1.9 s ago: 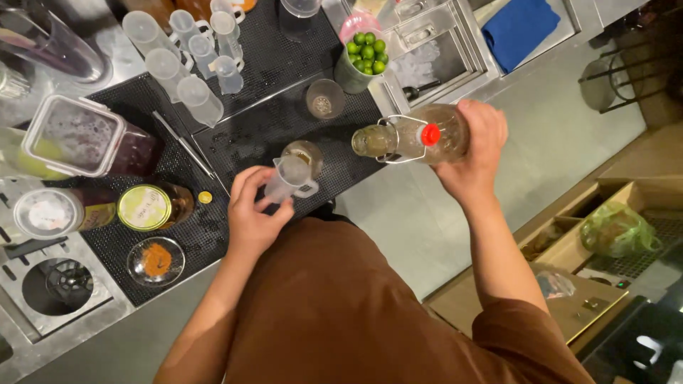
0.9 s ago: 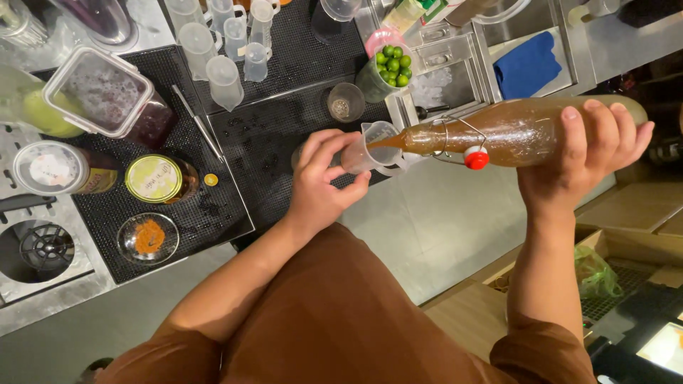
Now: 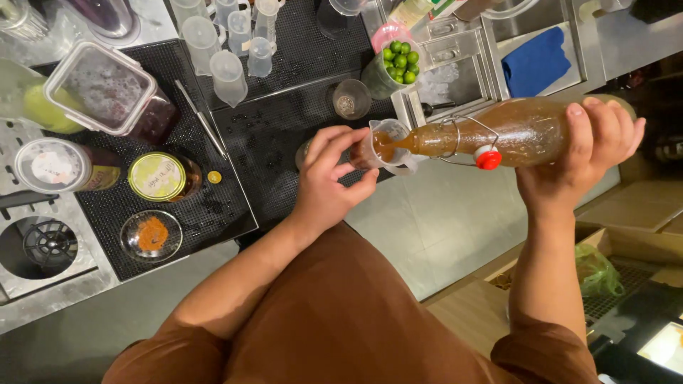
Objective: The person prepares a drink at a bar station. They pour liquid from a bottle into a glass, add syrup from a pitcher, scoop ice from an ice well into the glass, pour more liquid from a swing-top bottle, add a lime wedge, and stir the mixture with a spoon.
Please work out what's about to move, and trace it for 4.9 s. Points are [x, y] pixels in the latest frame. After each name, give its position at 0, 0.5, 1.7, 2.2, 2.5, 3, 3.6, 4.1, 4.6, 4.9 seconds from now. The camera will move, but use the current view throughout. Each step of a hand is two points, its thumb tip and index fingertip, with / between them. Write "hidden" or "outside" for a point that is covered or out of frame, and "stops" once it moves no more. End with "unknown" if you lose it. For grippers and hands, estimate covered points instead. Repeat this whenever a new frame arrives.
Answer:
swing-top glass bottle of brown liquid with red stopper: [523, 132] [498, 137] [386, 129] stops
small plastic measuring cup with handle: [381, 146] [381, 142] [330, 155] [337, 150] [328, 163] [307, 148] [317, 152] [315, 147] [320, 145] [320, 145]
clear plastic shaker cup: [304, 155] [304, 155] [304, 155] [304, 155] [304, 159] [299, 156] [289, 166] [271, 222] [489, 195] [567, 165]
left hand: [373, 172]/[367, 132] [376, 170]/[369, 129] [308, 181]/[301, 147] [332, 173]/[292, 115] [331, 183]/[300, 131] [318, 169]/[291, 133] [295, 186]/[264, 145] [320, 230]/[282, 193] [532, 209]/[538, 153] [568, 153]/[576, 108]
right hand: [515, 130]/[570, 108] [505, 140]/[544, 114] [358, 147]/[376, 127] [361, 180]/[372, 168] [328, 175]/[335, 155] [328, 158]/[329, 147] [339, 155]/[338, 163] [338, 156]/[326, 167] [531, 211]/[548, 173] [612, 157]/[630, 142]

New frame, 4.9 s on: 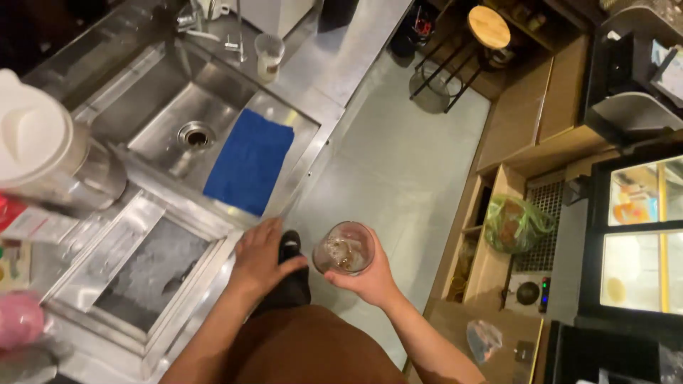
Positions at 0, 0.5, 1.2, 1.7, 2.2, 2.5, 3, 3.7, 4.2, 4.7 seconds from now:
clear plastic shaker cup: [345, 249] [389, 81] outside [334, 22] [338, 83] [312, 216] outside outside outside [105, 299]
metal ice scoop: [176, 284] hidden hidden hidden hidden hidden [169, 290] [168, 287] [168, 285] [72, 300]
left hand: [308, 270]/[281, 214] [312, 142]/[297, 145] outside outside [367, 92]/[317, 79] [339, 205]/[281, 209] [253, 367]/outside outside [121, 380]/outside [151, 310]/[56, 297]
right hand: [328, 275]/[346, 227] [374, 100]/[389, 72] outside [321, 13]/outside [346, 104]/[324, 68] [324, 228]/[284, 209] [182, 285]/[185, 268] [190, 258]/[193, 256] [194, 260]/[205, 253] [130, 250]/[144, 241]

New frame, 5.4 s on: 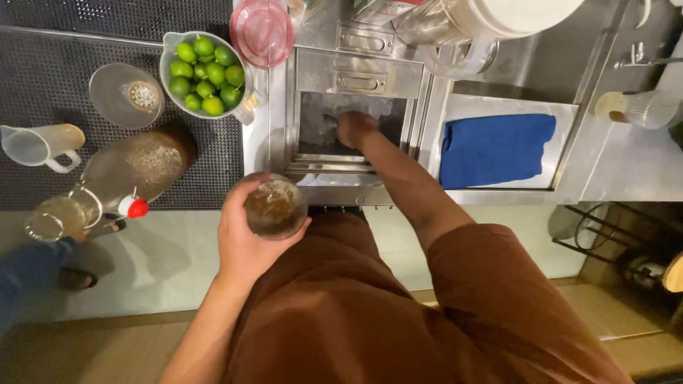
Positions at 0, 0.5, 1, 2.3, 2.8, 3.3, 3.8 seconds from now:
clear plastic shaker cup: [274, 206] [272, 209] [329, 192] outside outside outside outside
domed shaker strainer lid: [127, 96] [127, 96] [127, 96] [178, 103] [37, 49] outside outside
metal ice scoop: [331, 121] [348, 131] [381, 176] [276, 149] stops
left hand: [306, 220]/[257, 180] [295, 223]/[247, 172] [337, 218]/[317, 155] outside outside outside outside
right hand: [347, 134]/[349, 133] [374, 129]/[376, 131] [434, 173]/[450, 164] [146, 118]/[180, 100] [45, 63]/[78, 31] outside outside

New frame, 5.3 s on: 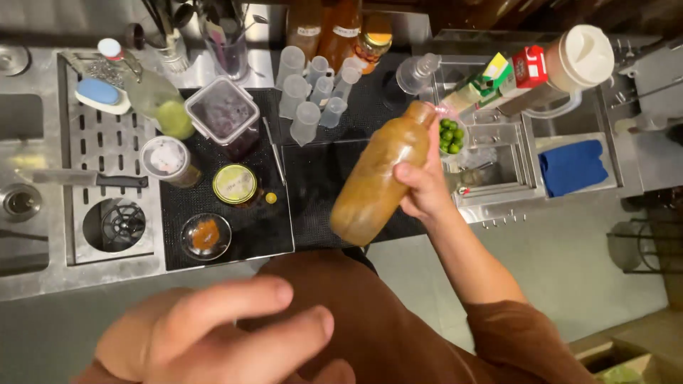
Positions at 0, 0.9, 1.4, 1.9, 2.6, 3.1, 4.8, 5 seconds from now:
clear plastic shaker cup: [369, 197] [355, 188] [323, 214] [317, 213] [321, 196] [380, 169] [372, 162] [371, 157]
domed shaker strainer lid: [403, 137] [389, 130] [327, 170] [308, 206] [316, 189] [357, 166] [383, 154] [384, 146]
small clear shaker cap: [420, 113] [400, 112] [334, 145] [313, 203] [283, 139] [328, 180] hidden [350, 260]
left hand: [343, 353]/[335, 368] [280, 219]/[264, 195] [334, 248]/[308, 172] [279, 225]/[285, 185] [313, 150]/[280, 124] [330, 199]/[321, 166] [441, 347]/[397, 312] [358, 257]/[327, 227]
right hand: [419, 154]/[435, 102] [379, 171]/[386, 118] [324, 210]/[337, 124] [314, 236]/[312, 180] [304, 214]/[326, 163] [374, 190]/[374, 140] [358, 166]/[400, 140] [371, 175]/[405, 156]

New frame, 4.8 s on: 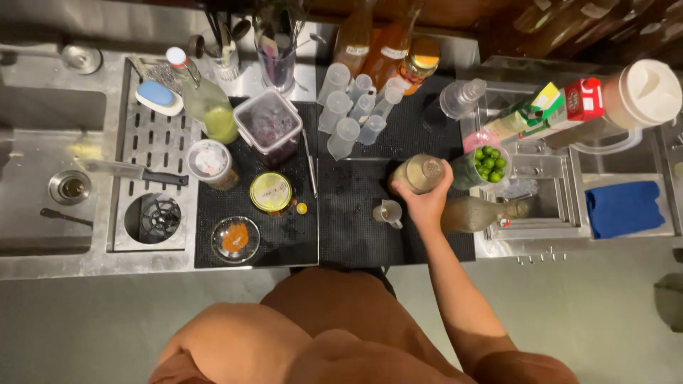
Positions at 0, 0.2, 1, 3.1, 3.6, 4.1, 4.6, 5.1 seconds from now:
clear plastic shaker cup: [412, 178] [411, 173] [411, 173] [411, 173] [411, 173] [418, 171] [418, 155] [370, 183]
domed shaker strainer lid: [425, 172] [427, 164] [427, 164] [427, 164] [427, 164] [429, 165] [430, 144] [387, 171]
small clear shaker cap: hidden [400, 283] [356, 190] [356, 190] [356, 190] [356, 190] [356, 190] hidden
left hand: outside/[468, 359] [410, 284]/[381, 249] [337, 242]/[323, 249] unknown
right hand: [396, 180]/[443, 159] [408, 191]/[446, 175] [404, 229]/[414, 218] [291, 282]/[311, 248] [326, 245]/[358, 225] [342, 271]/[381, 252] [395, 225]/[442, 207] [368, 202]/[394, 141]

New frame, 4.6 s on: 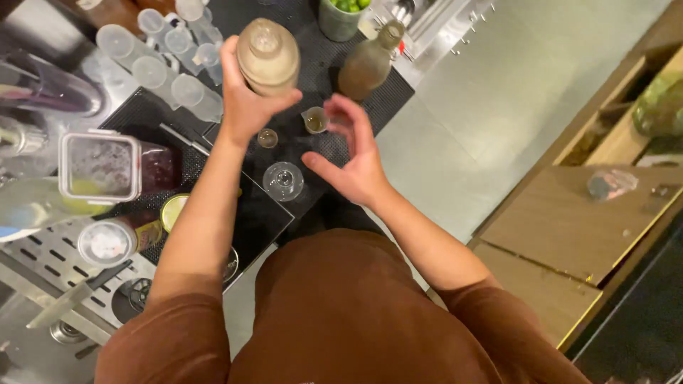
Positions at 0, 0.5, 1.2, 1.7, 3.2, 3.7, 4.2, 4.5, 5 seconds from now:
clear plastic shaker cup: [269, 66] [245, 149] [107, 259] [260, 253] outside outside outside outside [523, 72]
domed shaker strainer lid: [266, 47] [234, 138] [262, 136] [268, 139] stops
left hand: [300, 93]/[251, 38] [274, 182]/[244, 119] [189, 245]/[88, 233] [312, 256]/[232, 209] outside outside outside outside [444, 161]/[436, 169]
right hand: [306, 159]/[331, 101] [247, 181]/[200, 110] [291, 153]/[245, 123] [332, 165]/[292, 133] outside outside outside outside [529, 84]/[490, 77]

